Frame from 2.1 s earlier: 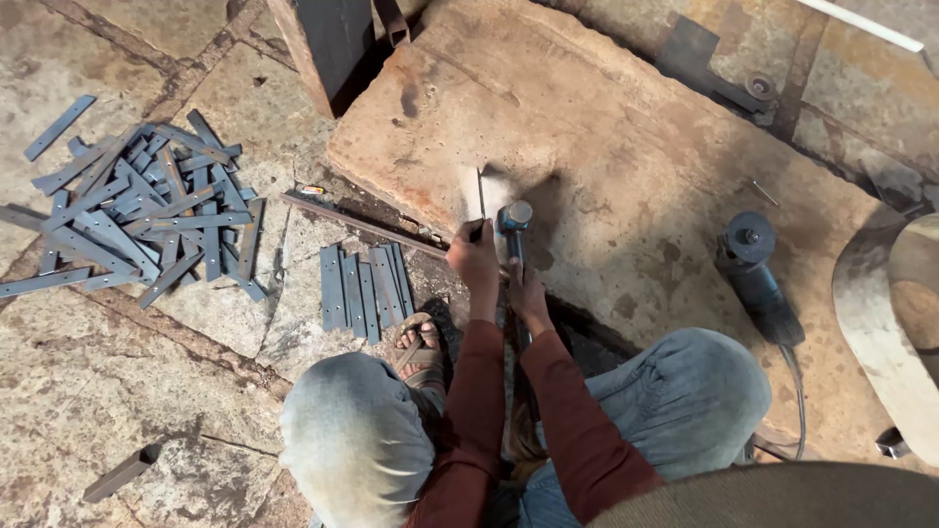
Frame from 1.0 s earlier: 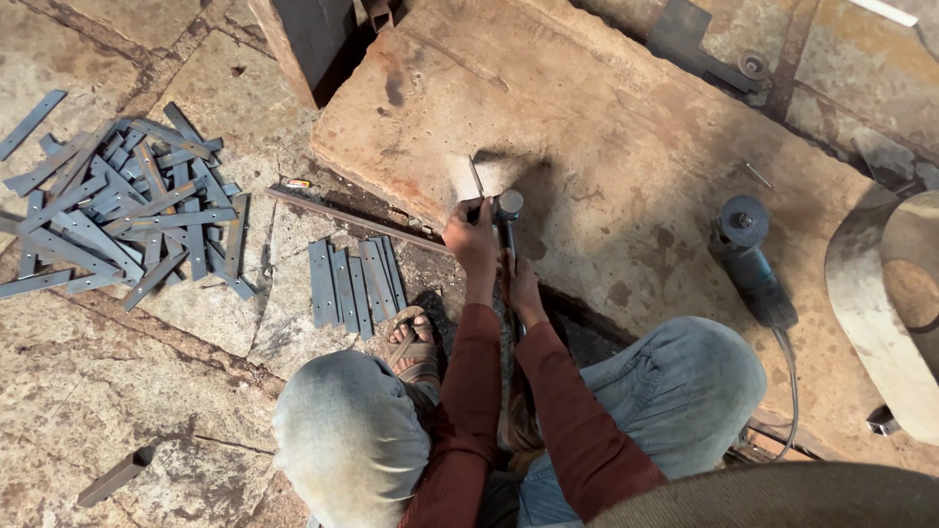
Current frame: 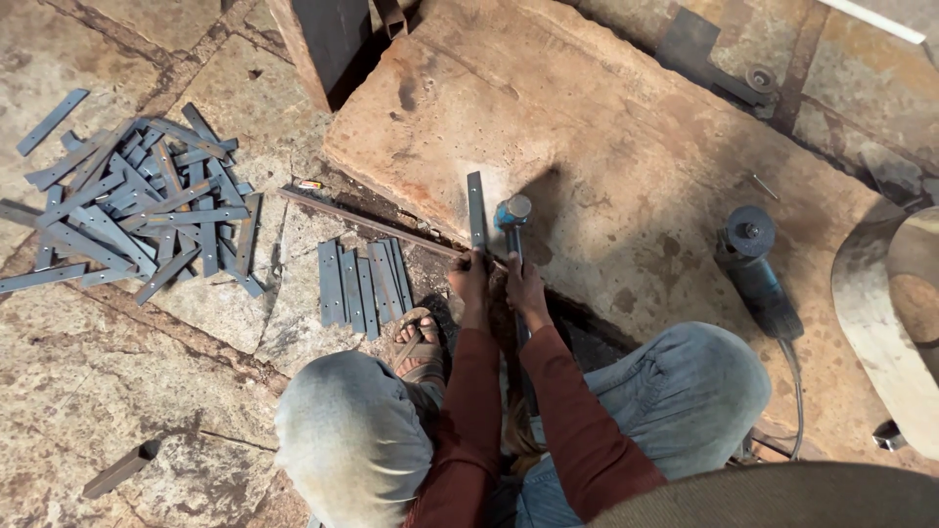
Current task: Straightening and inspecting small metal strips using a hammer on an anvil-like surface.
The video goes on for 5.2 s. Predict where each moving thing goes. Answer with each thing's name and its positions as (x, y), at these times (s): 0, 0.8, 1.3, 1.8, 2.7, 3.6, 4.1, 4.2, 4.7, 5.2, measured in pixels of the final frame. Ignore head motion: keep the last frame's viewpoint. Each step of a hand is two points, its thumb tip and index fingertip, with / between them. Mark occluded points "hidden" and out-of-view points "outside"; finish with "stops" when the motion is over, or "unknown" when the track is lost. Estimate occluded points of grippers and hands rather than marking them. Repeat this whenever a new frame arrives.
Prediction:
blue-headed hammer: (514, 243) (509, 223) (500, 186) (527, 240) (536, 253) (513, 231) (518, 231) (510, 228) (525, 209) (515, 197)
left hand: (476, 246)/(481, 253) (485, 253)/(481, 262) (481, 264)/(473, 271) (478, 255)/(469, 257) (496, 215)/(491, 216) (479, 244)/(476, 252) stops
right hand: (513, 252)/(511, 268) (509, 235)/(517, 246) (499, 200)/(503, 207) (526, 251)/(520, 274) (537, 258)/(520, 281) (505, 250)/(516, 251) (512, 245)/(519, 249) (508, 243)/(518, 249) (523, 225)/(525, 232) (512, 212)/(518, 216)

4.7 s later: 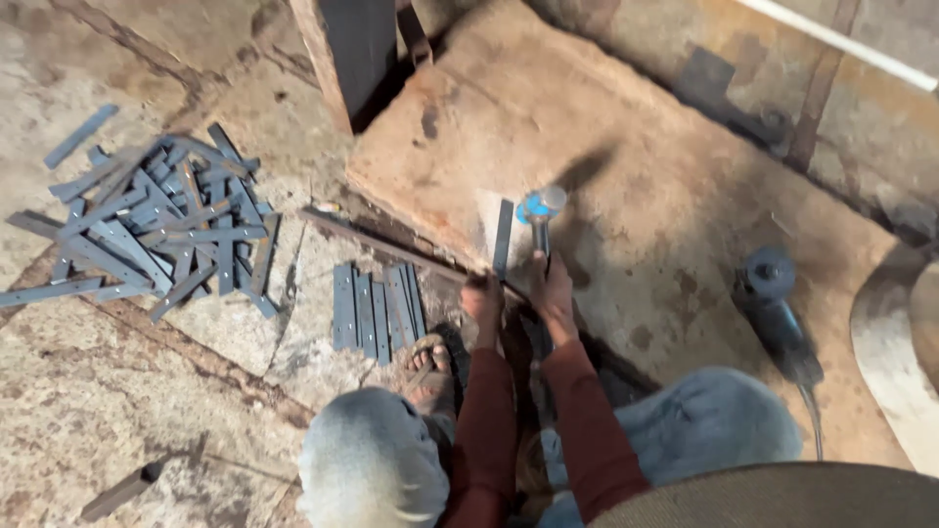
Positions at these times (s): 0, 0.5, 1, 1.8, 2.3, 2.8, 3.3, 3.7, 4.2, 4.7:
blue-headed hammer: (540, 238) (530, 225) (554, 276) (553, 276) (541, 269) (535, 231) (538, 238) (547, 264) (541, 266) (538, 269)
blue-grey metal strip with holes: (502, 241) (503, 242) (509, 231) (508, 222) (502, 244) (505, 243) (507, 238) (505, 227) stops
left hand: (491, 268)/(490, 277) (492, 272)/(485, 279) (502, 258)/(508, 262) (504, 230)/(511, 236) (493, 271)/(494, 282) (495, 275)/(491, 283) (498, 268)/(493, 277) (498, 257)/(508, 262) (499, 239)/(506, 242) (498, 235)/(508, 239)
right hand: (538, 253)/(539, 259) (527, 240)/(532, 243) (552, 286)/(542, 298) (552, 283)/(537, 297) (542, 281)/(535, 296) (537, 245)/(541, 252) (538, 249)/(537, 254) (543, 274)/(547, 283) (536, 277)/(540, 282) (533, 279)/(533, 285)

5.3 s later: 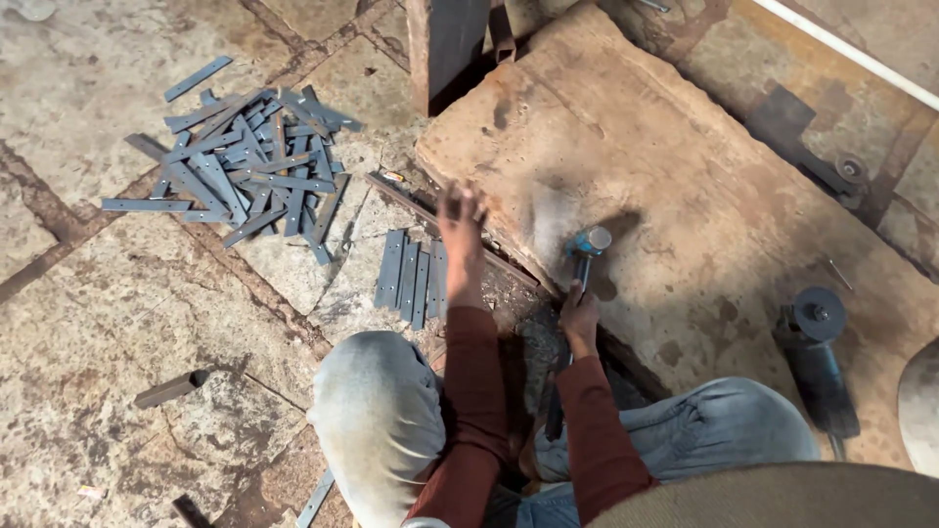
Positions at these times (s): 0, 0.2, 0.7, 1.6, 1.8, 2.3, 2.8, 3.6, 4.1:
blue-grey metal strip with holes: (337, 119) (264, 79) (262, 63) stops
dark rusty metal strip with holes: hidden hidden hidden (449, 238) (502, 208) (539, 217) (547, 216) (535, 222) (528, 228)
left hand: (470, 191)/(456, 177) (509, 239)/(505, 234) (463, 284)/(451, 277) (454, 260)/(452, 254) (496, 234)/(502, 235) (532, 228)/(539, 233) (543, 226)/(549, 231) (527, 236)/(533, 240) (518, 256)/(521, 257)

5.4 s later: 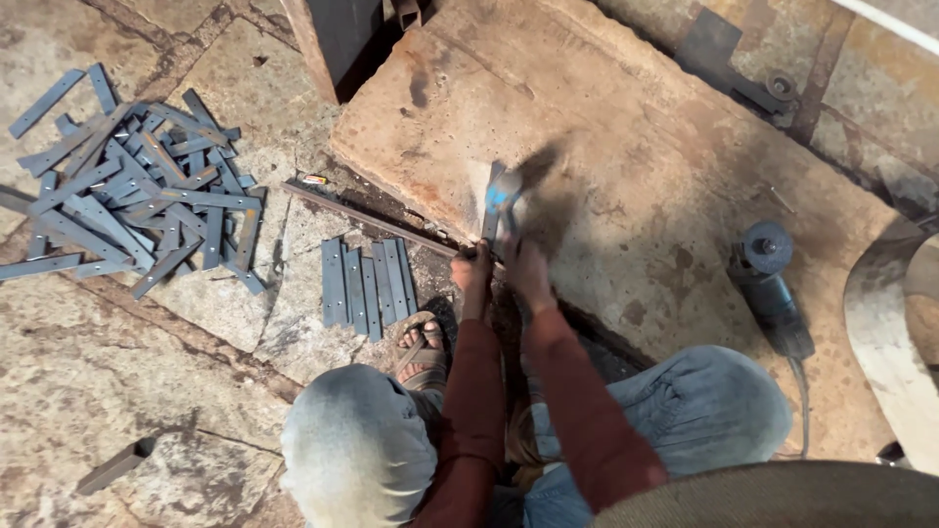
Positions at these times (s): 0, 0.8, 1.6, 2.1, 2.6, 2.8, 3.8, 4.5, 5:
blue-headed hammer: (508, 220) (516, 213) (519, 208) (524, 203) (512, 180) (518, 200) (530, 250) stops
right hand: (509, 239)/(519, 248) (517, 226)/(524, 239) (522, 225)/(525, 244) (524, 220)/(524, 241) (511, 194)/(517, 206) (520, 212)/(520, 230) (528, 265)/(527, 268) (525, 264)/(525, 276) (518, 278)/(525, 265)

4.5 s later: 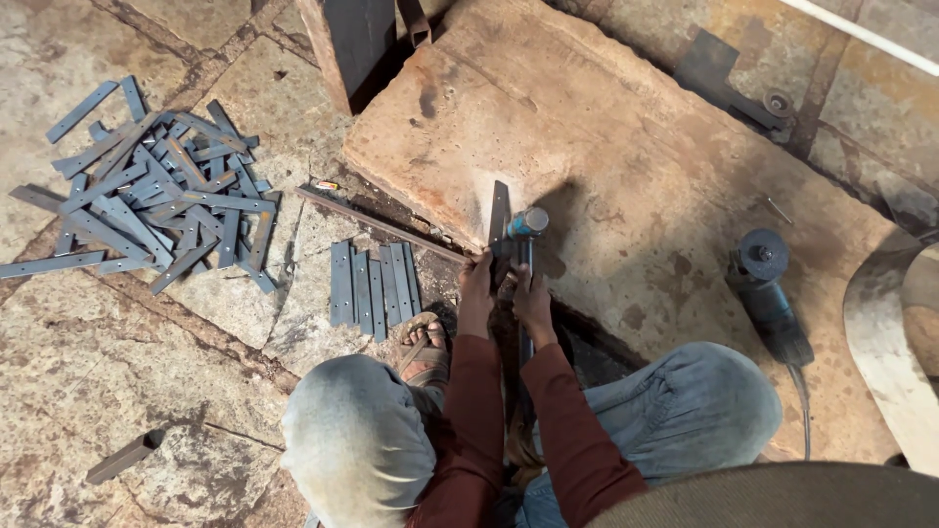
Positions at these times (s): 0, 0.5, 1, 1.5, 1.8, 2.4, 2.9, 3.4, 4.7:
blue-headed hammer: (527, 254) (526, 254) (526, 253) (525, 252) (526, 254) (532, 214) (533, 216) (535, 252) (527, 252)
left hand: (488, 247)/(492, 251) (499, 232)/(504, 232) (497, 223)/(502, 225) (497, 233)/(499, 235) (485, 253)/(485, 258) (490, 257)/(489, 266) (491, 254)/(487, 263) (488, 250)/(495, 254) (487, 234)/(488, 239)
right hand: (524, 263)/(523, 276) (517, 278)/(524, 266) (513, 284)/(522, 262) (520, 264)/(522, 280) (521, 264)/(528, 275) (527, 230)/(526, 245) (529, 231)/(533, 243) (531, 260)/(531, 270) (519, 264)/(524, 279)

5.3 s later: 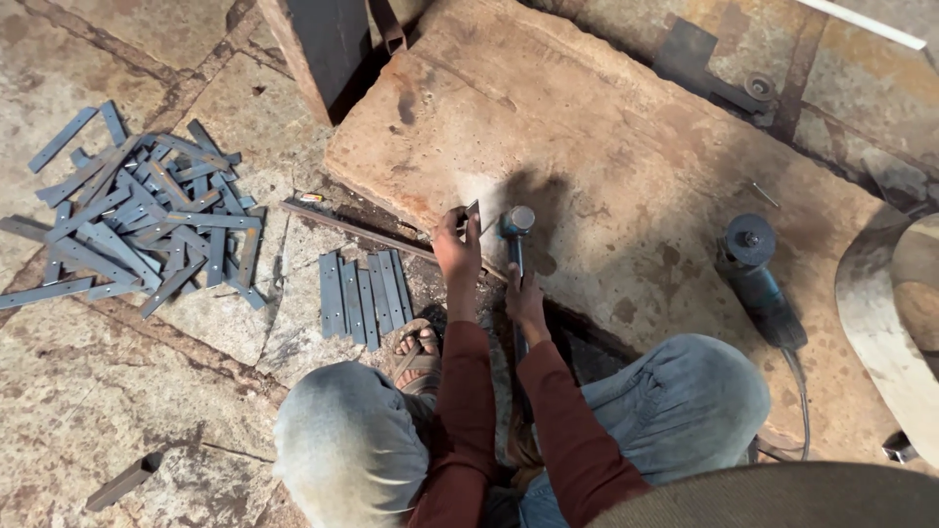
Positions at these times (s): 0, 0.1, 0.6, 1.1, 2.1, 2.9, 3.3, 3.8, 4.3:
blue-headed hammer: (516, 251) (515, 252) (515, 250) (513, 242) (513, 237) (514, 236) (512, 237) (523, 234) (521, 219)
dark rusty metal strip with holes: (474, 223) (475, 219) (470, 260) (465, 277) (437, 280) (438, 280) (437, 241) (486, 225) (489, 234)
left hand: (472, 216)/(465, 213) (472, 224)/(468, 219) (483, 264)/(468, 256) (476, 279)/(456, 270) (458, 300)/(443, 294) (452, 306)/(439, 300) (438, 269)/(438, 268) (477, 250)/(475, 257) (483, 254)/(480, 264)
right hand: (513, 264)/(523, 272) (511, 264)/(523, 272) (509, 264)/(518, 275) (507, 254)/(514, 268) (509, 247)/(511, 261) (510, 247)/(511, 263) (507, 250)/(512, 265) (520, 248)/(518, 270) (518, 232)/(524, 242)

